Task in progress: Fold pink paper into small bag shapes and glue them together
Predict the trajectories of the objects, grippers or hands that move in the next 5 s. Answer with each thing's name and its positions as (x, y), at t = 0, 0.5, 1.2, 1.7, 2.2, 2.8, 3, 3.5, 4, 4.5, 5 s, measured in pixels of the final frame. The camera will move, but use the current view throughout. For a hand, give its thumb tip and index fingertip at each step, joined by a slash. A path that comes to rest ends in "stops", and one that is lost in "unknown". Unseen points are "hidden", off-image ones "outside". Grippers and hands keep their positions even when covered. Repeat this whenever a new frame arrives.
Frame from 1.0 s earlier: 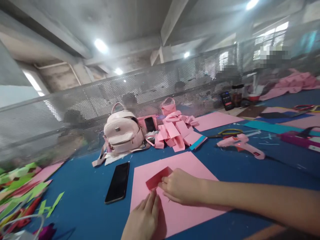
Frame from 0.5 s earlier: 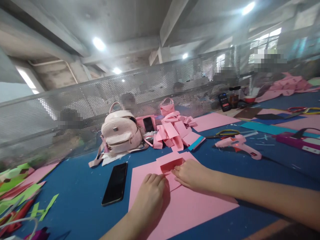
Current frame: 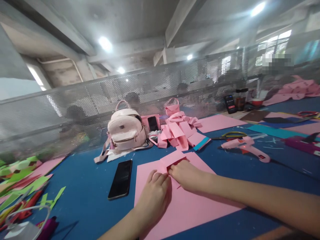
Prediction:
left hand: (165, 186)/(173, 180) (161, 188)/(171, 180) (163, 187)/(172, 178) (167, 187)/(175, 179) (169, 191)/(174, 178) (168, 191)/(172, 177) (167, 189)/(172, 178) (166, 188)/(174, 179) (165, 187)/(172, 178) (163, 185)/(171, 178) (162, 185)/(172, 179)
right hand: (180, 177)/(173, 175) (180, 176)/(171, 176) (173, 174)/(175, 176) (170, 167)/(175, 173) (171, 169)/(174, 171) (174, 172)/(176, 174) (179, 173)/(177, 177) (181, 171)/(180, 179) (180, 172)/(180, 181) (177, 173)/(175, 181) (177, 173)/(175, 181)

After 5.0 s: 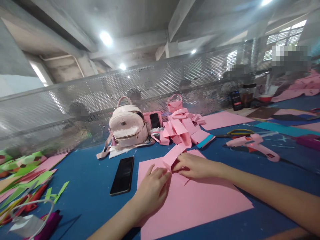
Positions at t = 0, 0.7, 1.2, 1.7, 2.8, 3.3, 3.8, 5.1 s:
folded pink paper bag: (171, 160) (170, 160) (170, 160) (171, 161) (167, 166) (164, 167) (163, 169) (162, 173)
left hand: (165, 183)/(174, 176) (164, 183)/(172, 176) (161, 181)/(171, 174) (159, 182)/(171, 176) (161, 172)/(159, 173) (159, 170)/(159, 174) (167, 174)/(166, 161) (168, 177)/(162, 182)
right hand: (180, 170)/(178, 178) (174, 171)/(175, 175) (174, 169)/(173, 174) (175, 168)/(173, 175) (167, 172)/(179, 179) (168, 181)/(171, 187) (166, 171)/(169, 177) (159, 173)/(165, 175)

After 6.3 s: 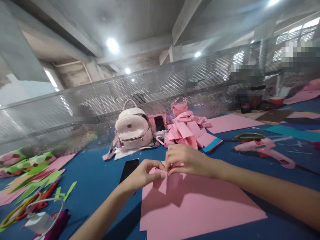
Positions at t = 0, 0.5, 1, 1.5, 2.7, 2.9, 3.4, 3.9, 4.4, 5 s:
folded pink paper bag: (166, 179) (166, 181) (163, 167) (164, 167) (165, 167) (166, 165) (168, 167) (167, 164) (171, 169) (170, 166)
left hand: (169, 174)/(166, 178) (172, 177)/(166, 181) (163, 163)/(162, 155) (160, 162)/(165, 160) (160, 162)/(161, 167) (159, 162)/(160, 166) (160, 164)/(161, 171) (158, 161)/(159, 169) (158, 163)/(159, 165) (163, 165)/(160, 154)
right hand: (166, 173)/(168, 175) (165, 175)/(168, 176) (165, 162)/(167, 164) (163, 162)/(165, 163) (165, 157)/(167, 160) (166, 155)/(169, 159) (164, 162)/(166, 164) (166, 157)/(169, 157) (167, 160)/(166, 162) (167, 161)/(168, 158)

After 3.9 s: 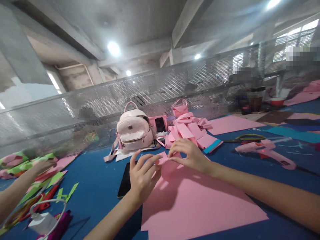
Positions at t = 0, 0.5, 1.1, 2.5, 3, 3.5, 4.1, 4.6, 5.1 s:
folded pink paper bag: (169, 165) (172, 170) (171, 167) (174, 168) (170, 164) (163, 159) (169, 164) stops
left hand: (159, 162)/(160, 170) (159, 164)/(161, 166) (164, 166)/(162, 155) (165, 168)/(165, 152) (172, 176)/(166, 151) (163, 162)/(160, 150) (169, 174)/(169, 154) (171, 177)/(176, 160) (168, 177)/(177, 165)
right hand: (168, 158)/(170, 158) (168, 161)/(167, 164) (168, 162)/(169, 159) unknown

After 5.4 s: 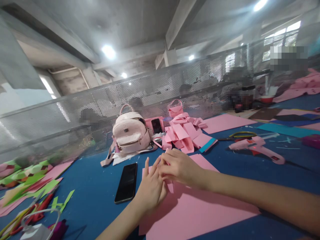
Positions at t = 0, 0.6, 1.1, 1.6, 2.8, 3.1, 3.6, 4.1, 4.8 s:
folded pink paper bag: (165, 175) (161, 163) (164, 164) (166, 168) (172, 191) (169, 189) (169, 192) (165, 182) (161, 181)
left hand: (165, 180)/(172, 165) (156, 174)/(161, 157) (160, 175)/(164, 156) (157, 170)/(167, 160) (171, 188)/(170, 184) (169, 183)/(169, 180) (168, 185)/(168, 178) (166, 174)/(164, 169) (164, 171)/(160, 167)
right hand: (160, 175)/(163, 175) (159, 169)/(164, 166) (160, 172)/(162, 176) (166, 155)/(164, 160) (183, 182)/(185, 180) (177, 182)/(181, 182) (178, 187)/(184, 183) (170, 168)/(177, 170) (174, 183)/(171, 177)

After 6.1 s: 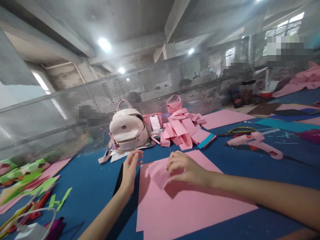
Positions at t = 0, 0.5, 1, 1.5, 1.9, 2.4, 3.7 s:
folded pink paper bag: (159, 174) (161, 171) (161, 171) (160, 171) (162, 173) (166, 175) (169, 180)
left hand: (140, 152)/(144, 153) (166, 175)/(161, 157) (165, 175)/(163, 158) (163, 174)/(161, 156) (162, 173)/(164, 163) (162, 173)/(167, 167) (161, 172)/(162, 177)
right hand: (166, 184)/(171, 180) (164, 174)/(168, 174) (165, 172)/(167, 174) (167, 167)/(169, 168) (166, 169)/(167, 170) (164, 171)/(166, 172) (164, 168)/(168, 171)

